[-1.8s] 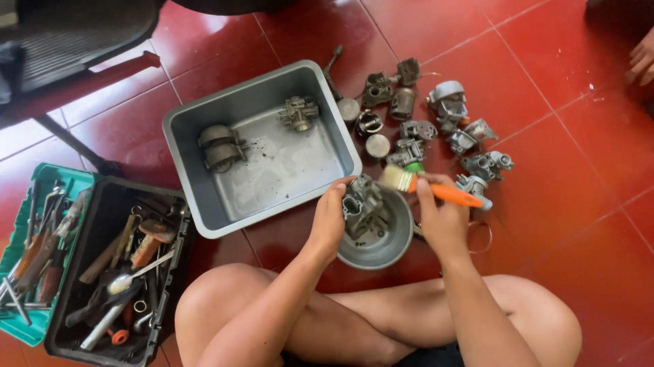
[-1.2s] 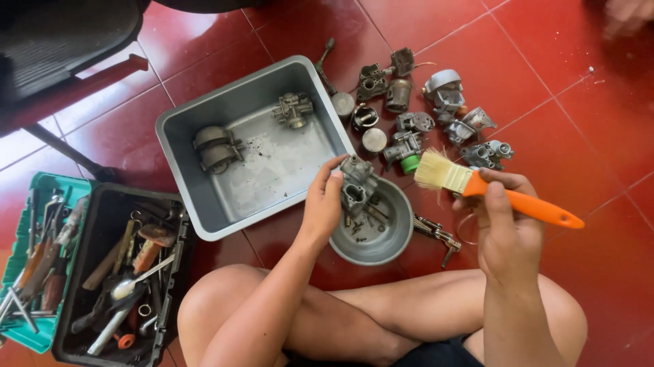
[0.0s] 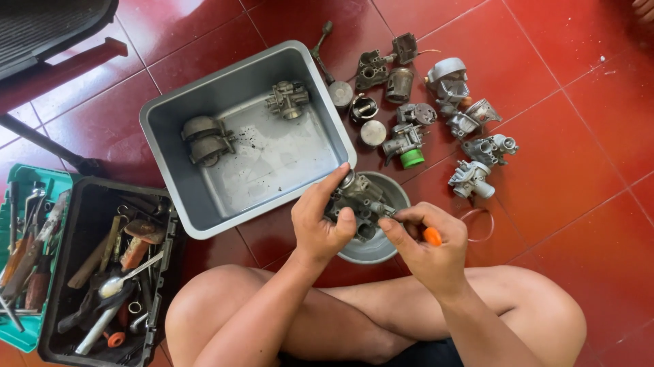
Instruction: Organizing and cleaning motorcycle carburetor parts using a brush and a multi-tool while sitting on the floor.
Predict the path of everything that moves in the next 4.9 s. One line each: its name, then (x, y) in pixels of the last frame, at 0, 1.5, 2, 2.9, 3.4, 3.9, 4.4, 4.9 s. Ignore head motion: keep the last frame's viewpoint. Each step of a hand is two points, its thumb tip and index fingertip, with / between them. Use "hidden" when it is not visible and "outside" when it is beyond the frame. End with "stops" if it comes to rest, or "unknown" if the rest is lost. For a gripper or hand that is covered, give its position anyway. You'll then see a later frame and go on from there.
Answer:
orange-handled paintbrush: (431, 236) (431, 243) (428, 242) (429, 226) (429, 210) (446, 227) (443, 211) (442, 201)
grey metal carburetor body: (359, 204) (362, 204) (357, 201) (355, 196) (363, 199) (360, 209) (355, 207) (339, 176)
left hand: (354, 208)/(350, 162) (358, 213)/(347, 165) (358, 210)/(341, 168) (365, 204)/(347, 161) (375, 211)/(360, 169) (365, 220)/(350, 167) (340, 205)/(352, 167) (313, 169)/(324, 149)
right hand: (383, 219)/(394, 223) (381, 219)/(391, 201) (381, 223)/(398, 210) (385, 207)/(394, 208) (390, 207)/(400, 217) (415, 221)/(400, 194) (411, 185)/(428, 168) (362, 232)/(366, 213)

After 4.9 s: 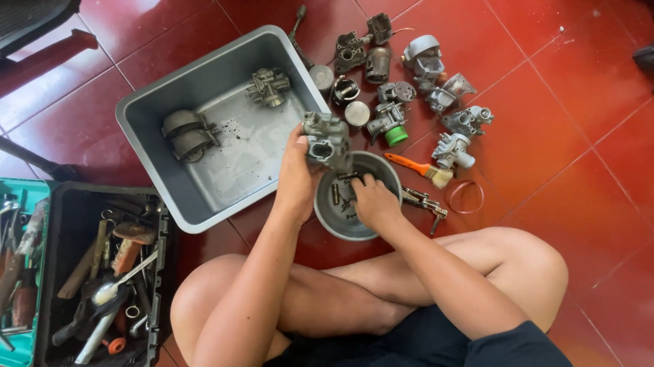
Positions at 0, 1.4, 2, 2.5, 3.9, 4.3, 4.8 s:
grey metal carburetor body: (326, 142) (343, 160) (335, 141) (340, 141) (348, 142) stops
folding metal multi-tool: (424, 204) (475, 153) (393, 192) (396, 193) (405, 211) stops
left hand: (301, 137)/(309, 116) (341, 158)/(333, 141) (329, 156)/(319, 117) (338, 156)/(324, 119) (348, 148)/(346, 127) (353, 150)/(349, 132) (348, 151)/(349, 132)
right hand: (354, 202)/(356, 183) (475, 143)/(467, 130) (385, 199)/(375, 183) (380, 194)/(378, 177) (383, 200)/(382, 204) (380, 197)/(384, 206) (376, 200)/(386, 212)

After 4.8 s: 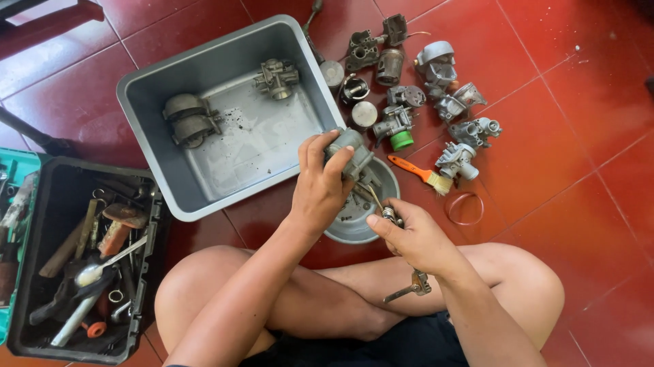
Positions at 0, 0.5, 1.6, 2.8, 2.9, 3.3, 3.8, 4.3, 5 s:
grey metal carburetor body: (350, 155) (355, 166) (356, 177) (344, 193) (350, 194) (347, 190) (368, 203) (349, 187) (349, 187)
folding metal multi-tool: (399, 228) (398, 222) (404, 221) (430, 223) (425, 231) (433, 232) (425, 189) (437, 168) (460, 181)
left hand: (346, 165)/(351, 146) (351, 167)/(361, 158) (350, 175)/(342, 156) (360, 189)/(352, 166) (360, 187)/(355, 168) (358, 182)/(347, 158) (356, 204)/(365, 190) (376, 193)/(381, 176) (413, 233)/(415, 188)
right hand: (372, 218)/(380, 230) (365, 223)/(384, 217) (389, 219)/(383, 217) (406, 248)/(415, 226) (399, 241)/(414, 222) (403, 226)/(400, 223) (456, 156)/(427, 149) (491, 154)/(454, 131) (522, 187)/(494, 154)

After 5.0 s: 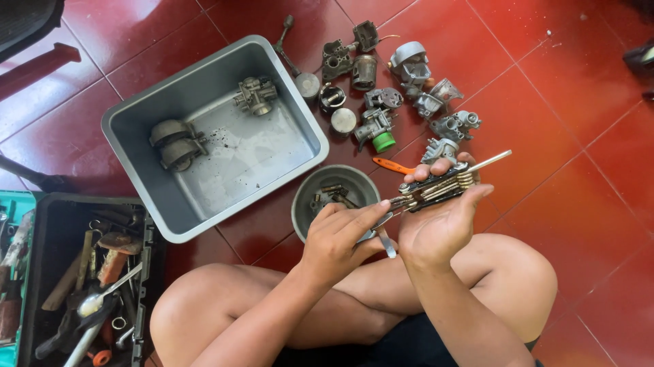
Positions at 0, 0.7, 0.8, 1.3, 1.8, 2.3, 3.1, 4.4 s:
folding metal multi-tool: (434, 190) (390, 191) (386, 193) (372, 206) (401, 211) (414, 197) (379, 186) (347, 194)
left hand: (392, 246)/(390, 201) (336, 197)/(325, 208) (339, 198)/(327, 206) (337, 230)/(331, 217) (364, 248)/(350, 249) (370, 299)/(359, 237) (341, 201)/(342, 192) (346, 201)/(344, 184)
right hand: (494, 190)/(465, 158) (426, 187)/(419, 164) (423, 189)/(418, 162) (401, 211)/(402, 171) (422, 228)/(452, 210) (437, 211)/(463, 192) (385, 186)/(396, 178) (354, 195)/(352, 174)

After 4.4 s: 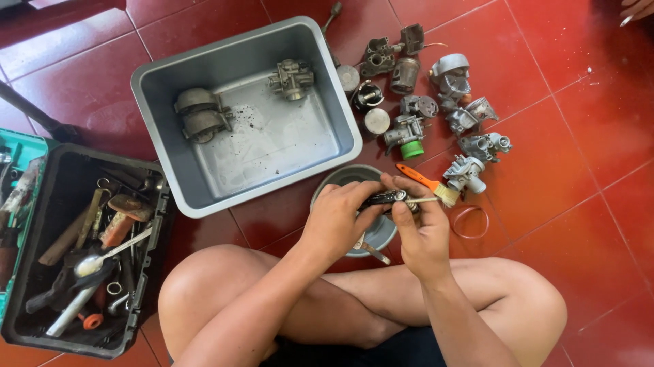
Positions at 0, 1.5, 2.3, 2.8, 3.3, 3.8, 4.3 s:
folding metal multi-tool: (386, 200) (426, 179) (425, 202) (400, 185) (384, 187) (407, 180) (413, 182)
left hand: (383, 207)/(384, 189) (386, 212)/(380, 185) (387, 225)/(379, 193) (373, 195)/(370, 167) (340, 175)/(338, 161) (352, 195)/(345, 168) (359, 208)/(362, 172)
right hand: (396, 203)/(394, 180) (456, 183)/(454, 167) (425, 217)/(438, 197) (407, 203)/(413, 177) (403, 196)/(396, 180) (433, 178)/(418, 161) (452, 173)/(425, 167)

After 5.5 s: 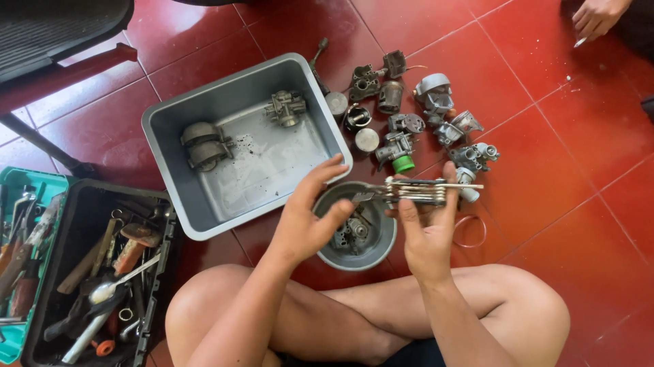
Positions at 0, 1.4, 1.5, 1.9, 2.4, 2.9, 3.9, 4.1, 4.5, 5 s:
grey metal carburetor body: (350, 230) (344, 223) (344, 220) (344, 199) (321, 205) (320, 183) (342, 188) (331, 175) (351, 189) (351, 193)
folding metal multi-tool: (416, 192) (443, 189) (418, 193) (416, 201) (388, 225) (380, 229) (383, 222) (385, 223) (389, 219) (382, 240)
left hand: (356, 204)/(349, 166) (343, 241)/(338, 214) (340, 236)/(336, 214) (333, 207)/(339, 179) (280, 173)/(328, 173) (308, 164)/(313, 153) (331, 168)/(338, 163) (322, 159)/(324, 153) (351, 206)/(339, 166) (359, 211)/(338, 179)
right hand: (407, 202)/(454, 167) (428, 185)/(428, 173) (405, 192)/(404, 184) (396, 199)/(394, 197) (375, 241)/(373, 198) (366, 239)/(365, 202) (364, 208)/(363, 197) (367, 208)/(365, 192) (370, 216)/(372, 191) (394, 205)/(381, 239)

